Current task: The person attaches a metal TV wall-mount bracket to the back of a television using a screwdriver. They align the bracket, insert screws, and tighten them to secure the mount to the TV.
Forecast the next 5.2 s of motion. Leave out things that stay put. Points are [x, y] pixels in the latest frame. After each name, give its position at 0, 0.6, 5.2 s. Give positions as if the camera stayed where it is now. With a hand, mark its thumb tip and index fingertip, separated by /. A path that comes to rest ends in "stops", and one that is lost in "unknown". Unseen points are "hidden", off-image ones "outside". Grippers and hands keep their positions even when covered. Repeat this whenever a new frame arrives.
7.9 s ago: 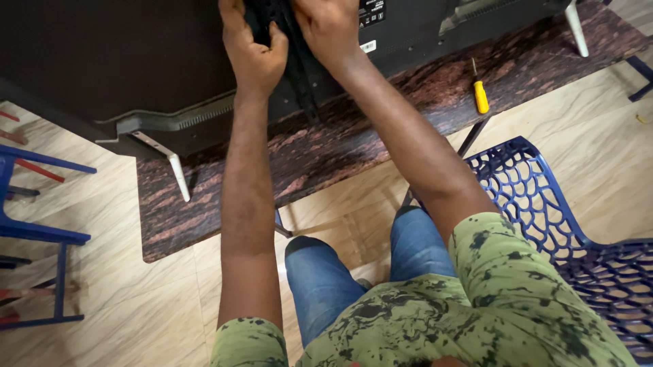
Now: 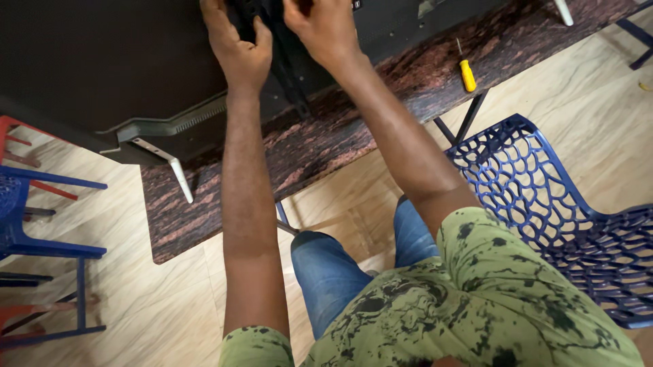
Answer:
right hand: [286, 1]/[297, 1] [288, 36]/[290, 24] unknown

